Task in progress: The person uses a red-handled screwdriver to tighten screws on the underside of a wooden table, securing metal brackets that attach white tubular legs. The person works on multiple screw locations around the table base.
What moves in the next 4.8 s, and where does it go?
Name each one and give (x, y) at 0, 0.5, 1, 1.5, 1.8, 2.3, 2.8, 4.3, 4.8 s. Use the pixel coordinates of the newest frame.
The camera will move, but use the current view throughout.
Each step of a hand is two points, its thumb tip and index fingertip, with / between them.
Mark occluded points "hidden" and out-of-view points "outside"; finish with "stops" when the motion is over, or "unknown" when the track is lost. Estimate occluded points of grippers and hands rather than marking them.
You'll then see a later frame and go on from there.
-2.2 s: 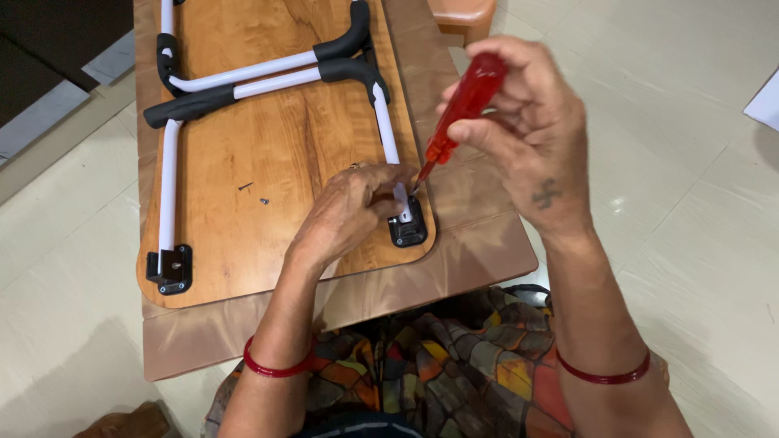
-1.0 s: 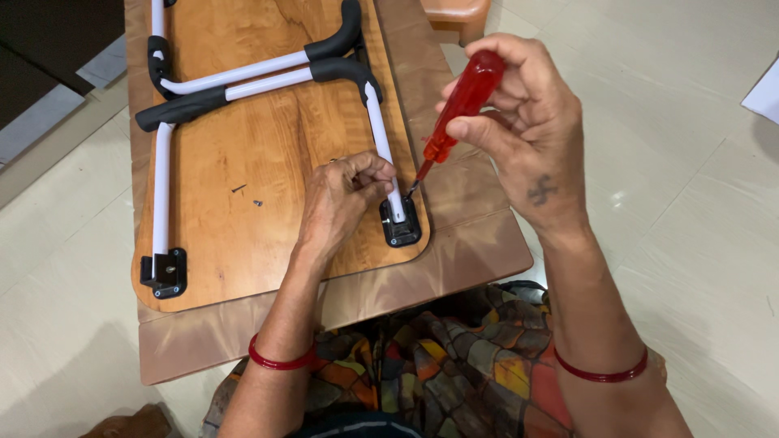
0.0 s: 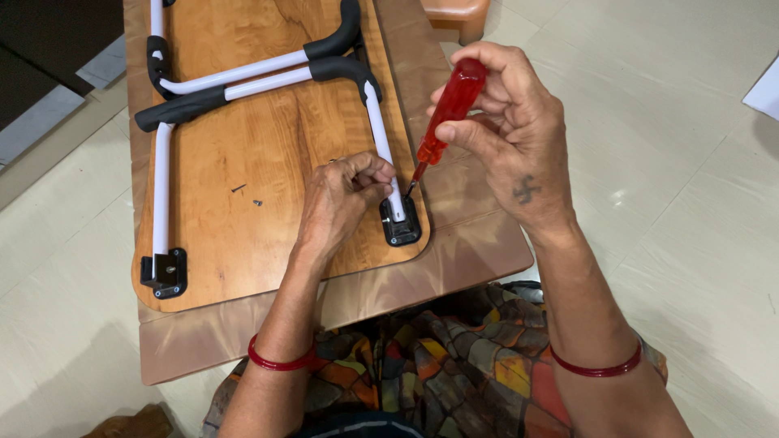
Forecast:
red-handled screwdriver: (447, 119) (445, 120) (439, 122) (406, 145) (398, 143) (398, 144) (408, 148) (405, 143) (404, 141)
left hand: (389, 189)/(391, 176) (388, 190)/(391, 176) (389, 191)/(391, 178) (406, 201)/(400, 144) (411, 173)/(407, 148) (423, 188)/(411, 153) (409, 176)/(405, 137) (416, 176)/(396, 144) (421, 184)/(393, 140)
right hand: (433, 124)/(457, 71) (436, 121)/(455, 64) (428, 128)/(447, 71) (380, 167)/(386, 103) (378, 181)/(375, 106) (382, 152)/(379, 120) (415, 149)/(387, 109) (396, 163)/(385, 108) (388, 143)/(398, 112)

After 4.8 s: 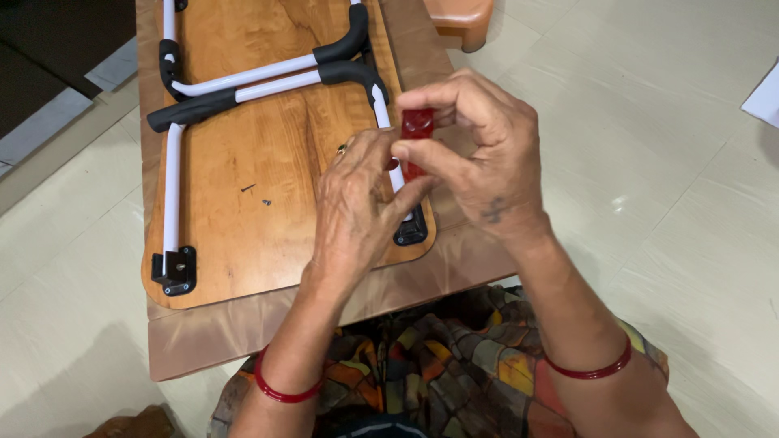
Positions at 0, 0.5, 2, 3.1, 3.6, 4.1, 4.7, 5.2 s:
left hand: (430, 182)/(404, 139) (430, 178)/(412, 147) (428, 172)/(408, 139) (438, 178)/(417, 149) (430, 171)/(405, 143) (433, 173)/(406, 145) (428, 173)/(407, 144) (424, 179)/(416, 152)
right hand: (400, 141)/(410, 110) (427, 157)/(404, 106) (398, 163)/(396, 101) (416, 153)/(397, 113) (392, 143)/(399, 95) (413, 143)/(405, 105) (383, 140)/(386, 95) (397, 143)/(392, 100)

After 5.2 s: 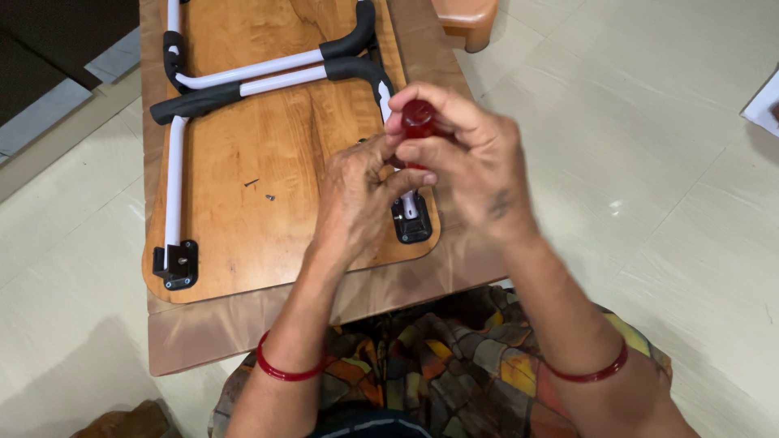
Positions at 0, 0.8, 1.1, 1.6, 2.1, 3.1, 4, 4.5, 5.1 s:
red-handled screwdriver: (417, 130) (429, 128) (419, 130) (421, 128) (425, 125) (424, 126) (433, 127) (418, 134) (425, 133)
left hand: (429, 178)/(421, 152) (446, 175)/(422, 157) (443, 174)/(422, 131) (441, 172)/(418, 133) (440, 173)/(418, 140) (446, 173)/(418, 127) (437, 174)/(419, 138) (440, 181)/(422, 150) (430, 185)/(417, 145)
right hand: (404, 142)/(400, 99) (427, 136)/(417, 82) (414, 141)/(403, 94) (414, 138)/(405, 96) (416, 134)/(415, 92) (419, 135)/(410, 85) (394, 151)/(419, 109) (396, 140)/(409, 92) (394, 145)/(421, 101)

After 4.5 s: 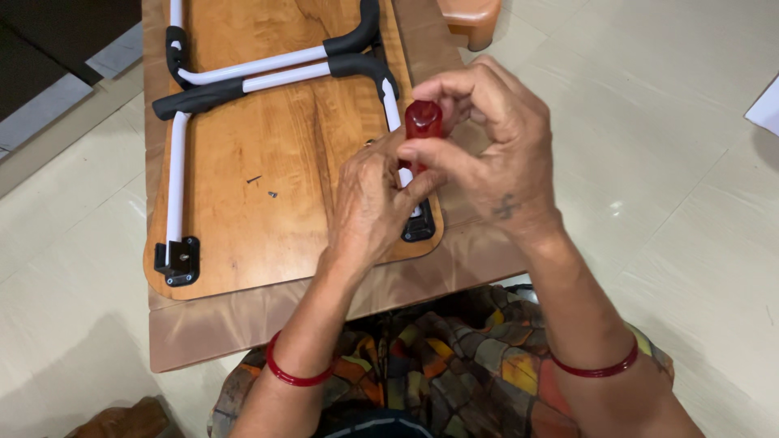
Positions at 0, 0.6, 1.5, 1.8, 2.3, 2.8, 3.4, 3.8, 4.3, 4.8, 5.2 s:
left hand: (443, 179)/(426, 147) (433, 183)/(420, 142) (441, 164)/(426, 122) (438, 168)/(423, 136) (441, 173)/(426, 132) (441, 176)/(421, 134) (448, 175)/(432, 139) (446, 176)/(431, 150) (442, 178)/(426, 146) (443, 179)/(429, 137) (434, 176)/(422, 148)
right hand: (400, 137)/(414, 88) (398, 142)/(426, 98) (420, 134)/(416, 76) (388, 148)/(407, 90) (400, 137)/(425, 97) (405, 145)/(407, 91) (411, 151)/(415, 95) (420, 154)/(416, 109) (414, 160)/(403, 102) (423, 153)/(414, 97) (432, 157)/(424, 102)

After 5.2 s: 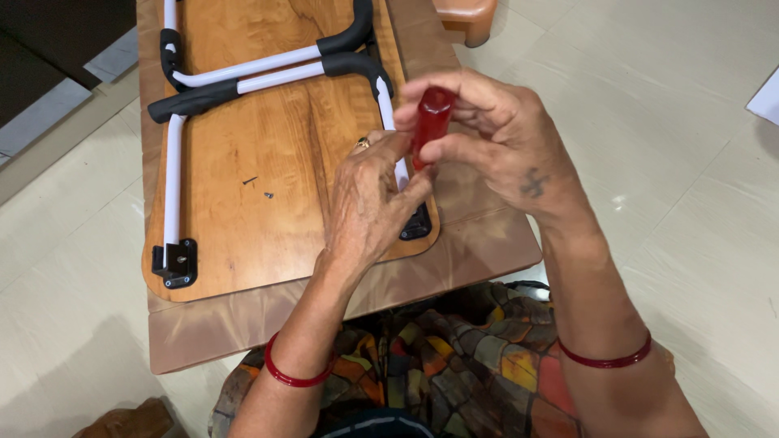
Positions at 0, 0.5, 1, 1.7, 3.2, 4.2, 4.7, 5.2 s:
left hand: (430, 174)/(418, 146) (424, 179)/(417, 148) (429, 172)/(415, 118) (439, 168)/(418, 137) (441, 168)/(427, 140) (447, 176)/(409, 118) (443, 172)/(419, 149) (436, 173)/(425, 153)
right hand: (426, 156)/(418, 101) (412, 154)/(410, 105) (411, 149)/(415, 82) (408, 151)/(412, 112) (411, 140)/(411, 70) (420, 147)/(398, 75) (422, 141)/(406, 85) (394, 152)/(406, 82)

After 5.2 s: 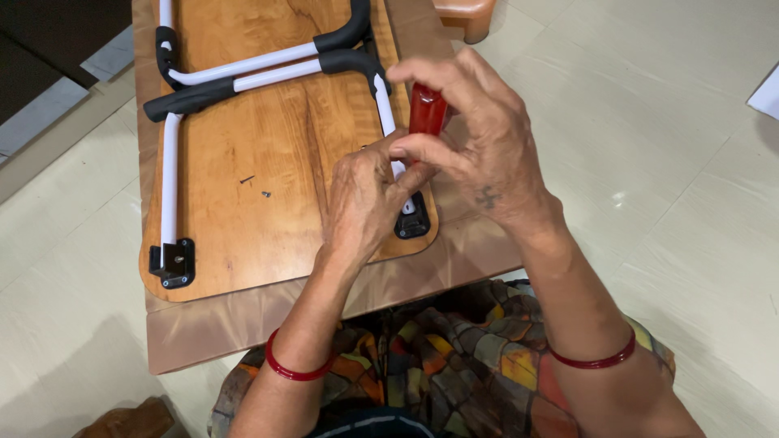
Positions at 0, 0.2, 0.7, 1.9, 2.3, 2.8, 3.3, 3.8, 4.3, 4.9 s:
red-handled screwdriver: (425, 122) (421, 125) (428, 124) (424, 119) (421, 125) (403, 133) (418, 129) (418, 132) (426, 128) (429, 126)
left hand: (432, 171)/(421, 152) (434, 166)/(422, 145) (434, 173)/(421, 155) (437, 167)/(421, 147) (433, 166)/(423, 140) (424, 166)/(418, 142) (424, 176)/(411, 159) (435, 162)/(421, 144) (433, 167)/(419, 126) (440, 165)/(423, 135)
right hand: (389, 151)/(399, 79) (408, 152)/(394, 74) (392, 147)/(408, 55) (394, 127)/(427, 84) (407, 130)/(398, 93) (404, 146)/(380, 99) (388, 139)/(403, 96) (420, 143)/(397, 90) (386, 154)/(399, 95) (391, 136)/(406, 102)

